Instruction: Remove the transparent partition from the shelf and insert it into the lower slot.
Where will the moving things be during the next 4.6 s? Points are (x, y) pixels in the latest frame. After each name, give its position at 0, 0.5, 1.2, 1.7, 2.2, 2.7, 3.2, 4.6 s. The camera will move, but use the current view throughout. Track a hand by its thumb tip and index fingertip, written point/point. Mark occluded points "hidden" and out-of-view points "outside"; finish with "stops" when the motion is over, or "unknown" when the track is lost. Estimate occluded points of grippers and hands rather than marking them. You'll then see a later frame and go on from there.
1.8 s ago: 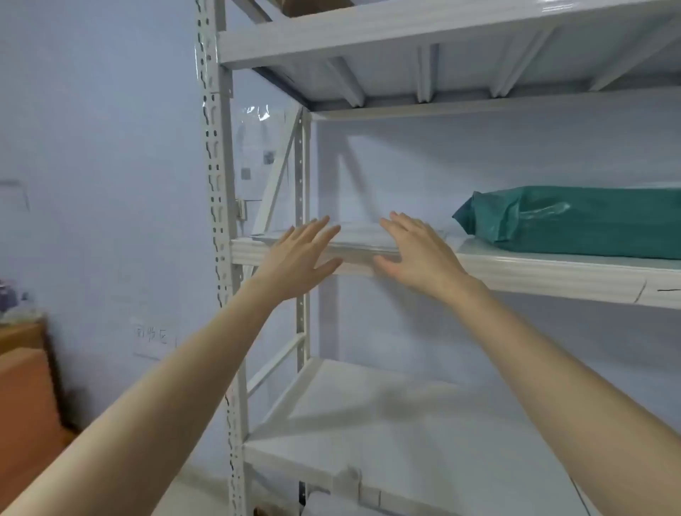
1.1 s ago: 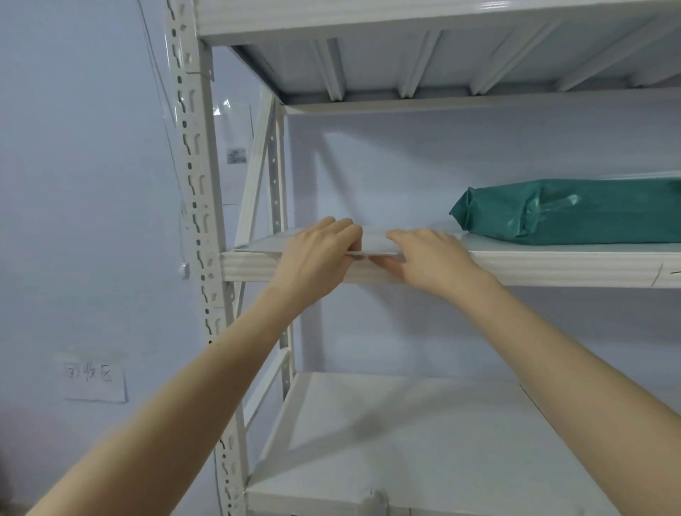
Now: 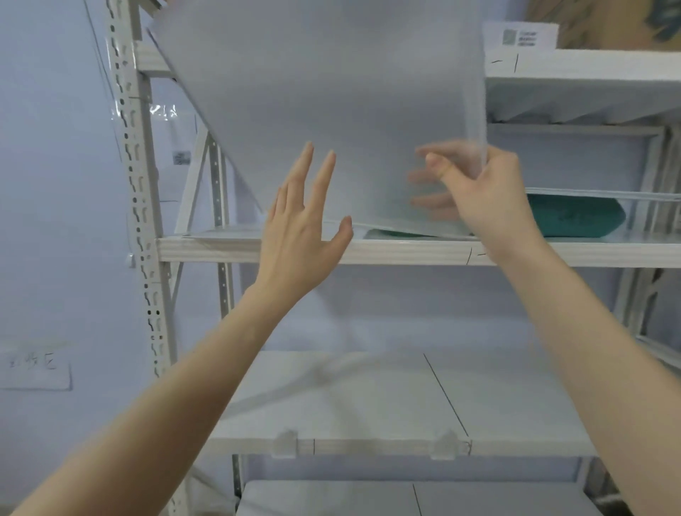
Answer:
transparent plastic partition: (340, 106) (298, 232) (276, 339) (267, 320) (279, 331) (286, 335) (284, 335) (290, 345)
left hand: (344, 214)/(329, 153) (329, 347)/(295, 282) (329, 380)/(306, 355) (294, 349)/(276, 329) (284, 367)/(281, 349) (286, 369)/(284, 339) (280, 374)/(281, 369) (283, 383)/(281, 396)
right hand: (430, 152)/(417, 151) (398, 296)/(384, 295) (326, 383)/(316, 386) (286, 370)/(280, 378) (277, 389)/(277, 391) (284, 392)/(278, 394) (283, 395)/(281, 403) (281, 405)/(280, 421)

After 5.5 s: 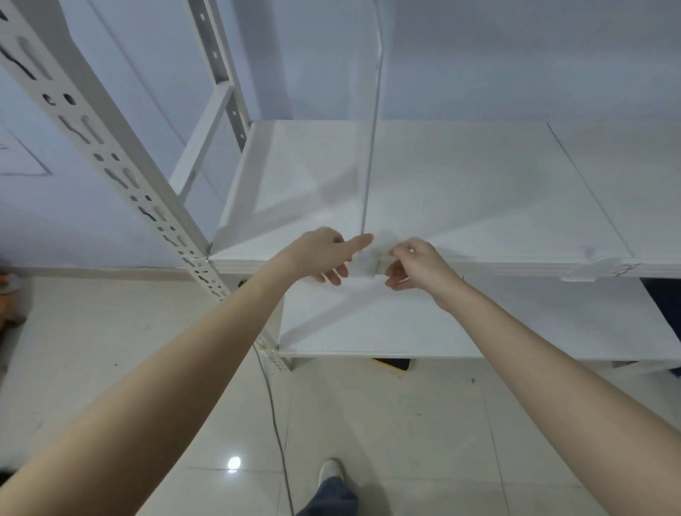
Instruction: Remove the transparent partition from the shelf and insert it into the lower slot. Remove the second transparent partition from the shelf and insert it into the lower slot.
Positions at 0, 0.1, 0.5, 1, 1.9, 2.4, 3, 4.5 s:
transparent plastic partition: (365, 117) (365, 117) (365, 117) (362, 155) (392, 166) (397, 163) (404, 114) (404, 114)
white plastic slot clip: (364, 264) (364, 264) (358, 266) (358, 266) (383, 266) stops
left hand: (370, 232)/(351, 263) (353, 244)/(348, 287) (350, 249)/(351, 278) (353, 253)/(357, 277) (378, 252)/(380, 275) (381, 250)/(380, 279) (403, 140)/(397, 176) unknown
right hand: (394, 250)/(389, 254) (386, 263)/(381, 284) (363, 254)/(355, 276) (369, 256)/(356, 272) (393, 258)/(379, 272) (397, 254)/(385, 277) (489, 149)/(455, 187) unknown

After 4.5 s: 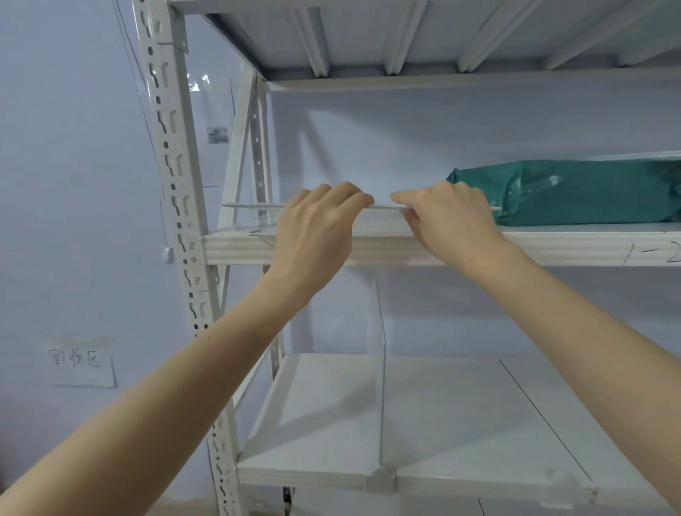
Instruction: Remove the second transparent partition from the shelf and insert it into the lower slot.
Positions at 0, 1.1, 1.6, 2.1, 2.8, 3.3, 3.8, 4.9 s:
transparent plastic partition: (367, 210) outside (648, 378) (570, 364) (539, 363) (548, 361) (547, 367) (550, 376)
left hand: (337, 214)/(362, 207) outside outside/(679, 432) outside/(614, 405) (571, 405)/(547, 386) (558, 397)/(555, 403) (558, 408)/(564, 417) (557, 410)/(564, 421)
right hand: (414, 202)/(399, 196) outside outside (655, 440)/(633, 434) (567, 432)/(574, 440) (560, 429)/(577, 446) (554, 429)/(573, 446) (551, 432)/(555, 449)

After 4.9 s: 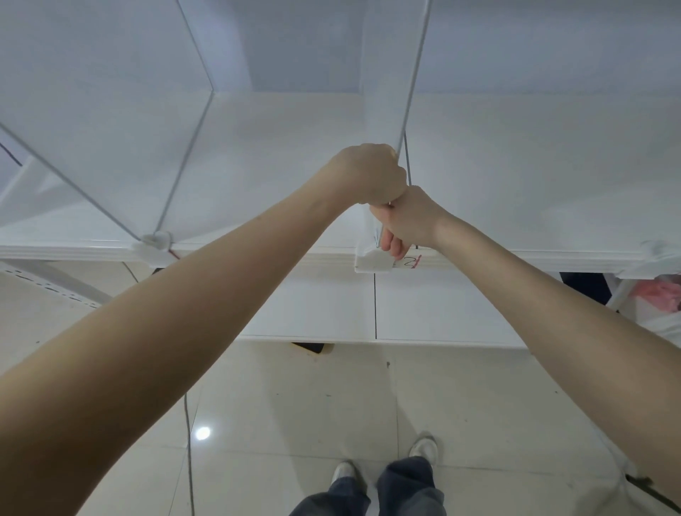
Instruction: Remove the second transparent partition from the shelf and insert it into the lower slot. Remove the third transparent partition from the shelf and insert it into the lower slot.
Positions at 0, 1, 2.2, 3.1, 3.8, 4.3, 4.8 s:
transparent plastic partition: (390, 106) (393, 110) (376, 152) (381, 152) (395, 143) (411, 97) (411, 97)
white plastic slot clip: (373, 259) hidden (373, 259) (380, 259) (392, 259) (390, 251) (390, 251)
left hand: (385, 167)/(378, 185) (397, 223)/(367, 220) (373, 241)/(377, 262) (381, 239)/(380, 261) (395, 241)/(397, 265) (389, 220)/(384, 227) unknown
right hand: (371, 199)/(372, 220) (375, 237)/(395, 201) (381, 243)/(376, 257) (394, 247)/(386, 259) (405, 246)/(399, 261) (447, 242)/(446, 250) unknown

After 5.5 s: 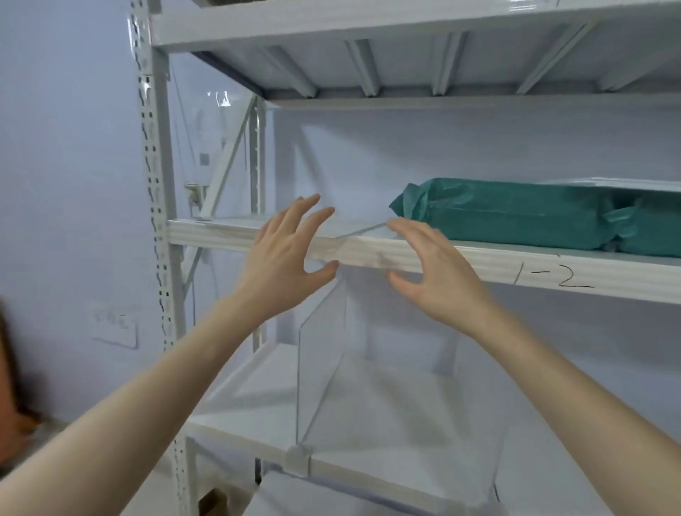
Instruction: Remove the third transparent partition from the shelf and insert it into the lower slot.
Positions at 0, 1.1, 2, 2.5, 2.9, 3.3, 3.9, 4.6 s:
transparent plastic partition: (293, 226) (294, 221) (635, 57) outside outside outside outside outside
left hand: (335, 262)/(329, 210) (250, 224)/(271, 219) (581, 251)/(513, 159) outside outside outside outside outside
right hand: (386, 268)/(385, 217) (316, 223)/(309, 222) outside unknown

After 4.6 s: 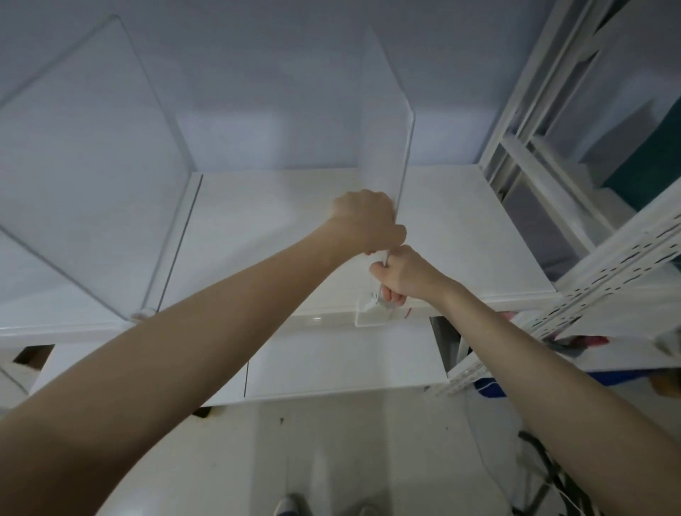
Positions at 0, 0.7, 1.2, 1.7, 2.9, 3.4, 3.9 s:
transparent plastic partition: (383, 165) (371, 165) (373, 172) (384, 182) (382, 199) (380, 218) (391, 237)
white plastic slot clip: (373, 311) (373, 311) (373, 311) (373, 311) (373, 311) (374, 314) (387, 314)
left hand: (389, 224)/(378, 240) (373, 250)/(368, 269) unknown
right hand: (376, 264)/(378, 275) (365, 264)/(359, 268) (363, 266)/(361, 268) (367, 274)/(371, 291) (404, 306)/(396, 325) (378, 297)/(370, 315) (393, 296)/(386, 314)

